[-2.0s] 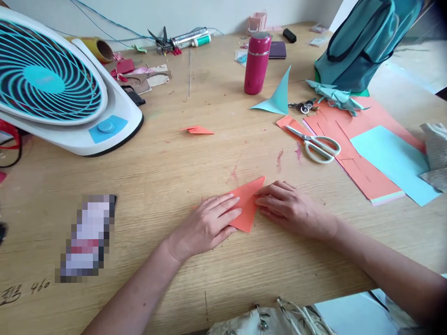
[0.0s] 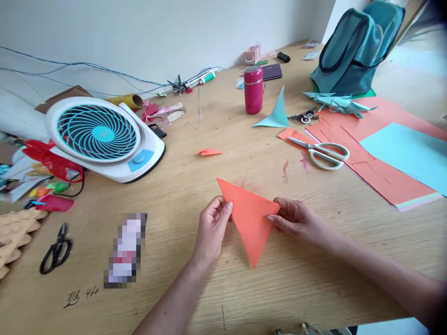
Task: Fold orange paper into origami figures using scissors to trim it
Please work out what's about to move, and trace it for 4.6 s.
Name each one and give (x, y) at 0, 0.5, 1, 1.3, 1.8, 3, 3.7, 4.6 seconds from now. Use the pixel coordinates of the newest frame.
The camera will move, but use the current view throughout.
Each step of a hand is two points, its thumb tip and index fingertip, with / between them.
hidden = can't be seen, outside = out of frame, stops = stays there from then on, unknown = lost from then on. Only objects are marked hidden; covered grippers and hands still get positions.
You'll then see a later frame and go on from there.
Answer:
orange folded paper triangle: (250, 216) (253, 225) (258, 223) (259, 218) (261, 221) (265, 234) (269, 227) (258, 217)
left hand: (235, 202)/(235, 207) (212, 199)/(216, 208) (213, 200)/(213, 207) (212, 200)/(216, 206) (216, 202)/(218, 208) (245, 223)/(243, 229) (238, 221)/(234, 226) (302, 288)/(288, 233)
right hand: (265, 221)/(273, 225) (267, 220)/(273, 223) (270, 208)/(274, 217) (271, 205)/(286, 216) (272, 203)/(283, 217) (266, 215)/(276, 224) (275, 200)/(282, 216) (274, 205)/(277, 213)

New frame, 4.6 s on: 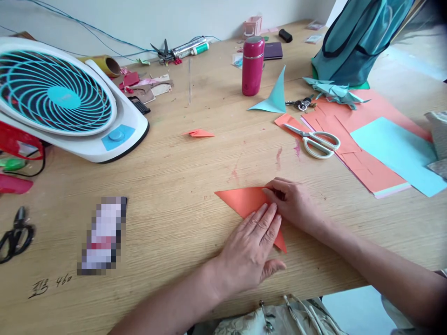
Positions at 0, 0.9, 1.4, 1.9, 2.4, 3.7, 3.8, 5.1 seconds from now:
orange folded paper triangle: (249, 203) (254, 206) (254, 206) (239, 191) (255, 208) (253, 205) (256, 207) (250, 205)
left hand: (288, 267)/(277, 218) (260, 222)/(235, 191) (256, 222)/(234, 189) (273, 225)/(263, 195) (253, 205)/(231, 180) (230, 185)/(230, 158) (240, 200)/(242, 175) (234, 191)/(226, 180)
right hand: (265, 191)/(267, 199) (268, 190)/(267, 197) (270, 192)/(267, 191) (272, 198)/(268, 202) (276, 200)/(266, 196) (268, 203)/(266, 197) (268, 203)/(266, 196) (264, 203)/(266, 193)

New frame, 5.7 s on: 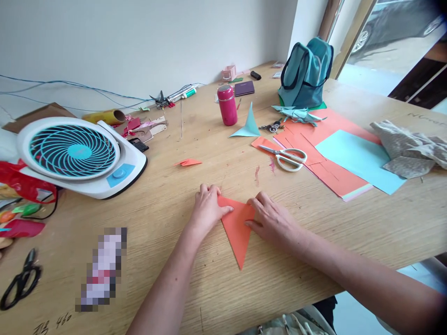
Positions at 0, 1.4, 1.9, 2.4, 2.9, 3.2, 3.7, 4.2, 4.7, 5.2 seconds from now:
orange folded paper triangle: (237, 223) (243, 214) (238, 216) (223, 223) (197, 220) (192, 214) (191, 218) stops
white-handled scissors: (285, 156) (285, 156) (287, 154) (282, 159) (255, 225) (250, 233) stops
left hand: (230, 209)/(221, 196) (247, 207)/(234, 196) (247, 202)/(240, 202) (228, 206)/(229, 210) (202, 198)/(207, 204) (195, 194)/(199, 205) (192, 192)/(208, 194) stops
right hand: (251, 220)/(250, 211) (256, 222)/(252, 213) (288, 161)/(288, 156) (282, 165)/(285, 163) (245, 230)/(248, 241) (236, 239)/(239, 243) (238, 239)/(242, 246) (238, 242)/(246, 252) (238, 243)/(248, 254) (236, 243)/(244, 254)

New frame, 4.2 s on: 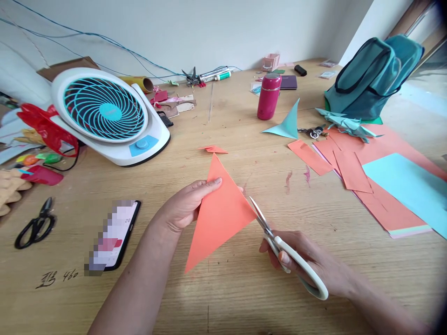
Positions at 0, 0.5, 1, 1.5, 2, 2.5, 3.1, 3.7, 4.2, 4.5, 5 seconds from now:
orange folded paper triangle: (219, 214) (218, 212) (219, 213) (219, 214) (220, 218) (225, 221) (225, 223) (230, 226) (231, 230) (236, 234) (237, 232)
left hand: (226, 180)/(240, 188) (225, 180)/(239, 188) (227, 181)/(241, 190) (227, 181)/(240, 191) (230, 183)/(240, 195) (234, 187)/(235, 202) (236, 188)/(233, 204) (241, 191)/(238, 210) (242, 192)/(237, 212) (245, 197)/(240, 218) (246, 196)/(236, 219)
right hand: (273, 254)/(271, 263) (272, 254)/(273, 266) (271, 254)/(269, 265) (268, 254)/(277, 270) (269, 253)/(276, 270) (270, 251)/(276, 267) (269, 249)/(276, 267) (270, 247)/(279, 267) (270, 246)/(279, 265) (272, 245)/(282, 267) (270, 244)/(282, 267)

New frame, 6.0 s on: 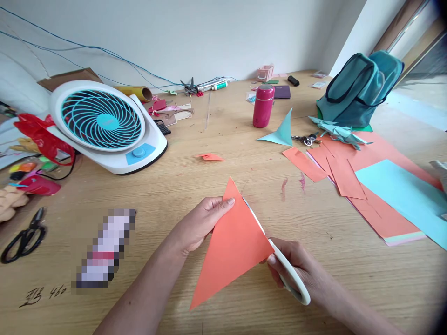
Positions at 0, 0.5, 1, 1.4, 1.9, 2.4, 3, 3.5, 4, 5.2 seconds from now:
orange folded paper triangle: (232, 246) (229, 248) (237, 255) (237, 255) (241, 260) (247, 266) (244, 269) (247, 272) (250, 281) (244, 267)
white-handled scissors: (278, 254) (277, 255) (282, 258) (283, 259) (284, 260) (286, 260) (280, 260) (282, 261) (278, 254) (281, 249)
left hand: (240, 200)/(230, 222) (240, 202)/(227, 224) (246, 206)/(225, 230) (244, 206)/(224, 230) (247, 209)/(226, 234) (251, 213)/(230, 238) (241, 201)/(225, 226) (247, 205)/(228, 230) (249, 210)/(230, 235) (244, 201)/(237, 223)
right hand: (262, 254)/(279, 275) (258, 264)/(277, 275) (260, 259)/(280, 276) (264, 262)/(280, 277) (271, 269)/(278, 276) (263, 262)/(274, 273) (260, 260)/(270, 276) (263, 263)/(274, 276) (262, 258)/(274, 274) (272, 259)/(279, 267)

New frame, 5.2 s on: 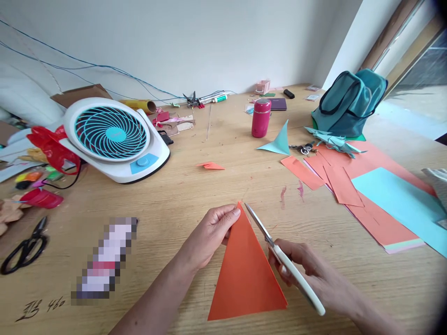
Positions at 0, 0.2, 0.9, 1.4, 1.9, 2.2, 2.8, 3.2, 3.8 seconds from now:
orange folded paper triangle: (245, 274) (244, 278) (245, 283) (203, 228) (208, 229) (221, 229) (232, 220) (240, 227) (249, 251)
white-handled scissors: (281, 256) (280, 260) (276, 253) (322, 187) (321, 191) stops
left hand: (244, 209)/(238, 230) (248, 211)/(241, 233) (252, 214)/(248, 238) (198, 184)/(202, 189) (203, 186)/(208, 191) (211, 190)/(218, 194) (202, 200)/(206, 198) (214, 216)/(208, 197) (242, 277)/(250, 249)
right hand: (273, 267)/(280, 275) (274, 270)/(281, 278) (268, 257)/(274, 269) (322, 199)/(327, 200) (284, 242)/(273, 215) (323, 270)/(311, 238) (243, 246)/(243, 240) (271, 225)/(260, 224) (272, 242)/(262, 237)

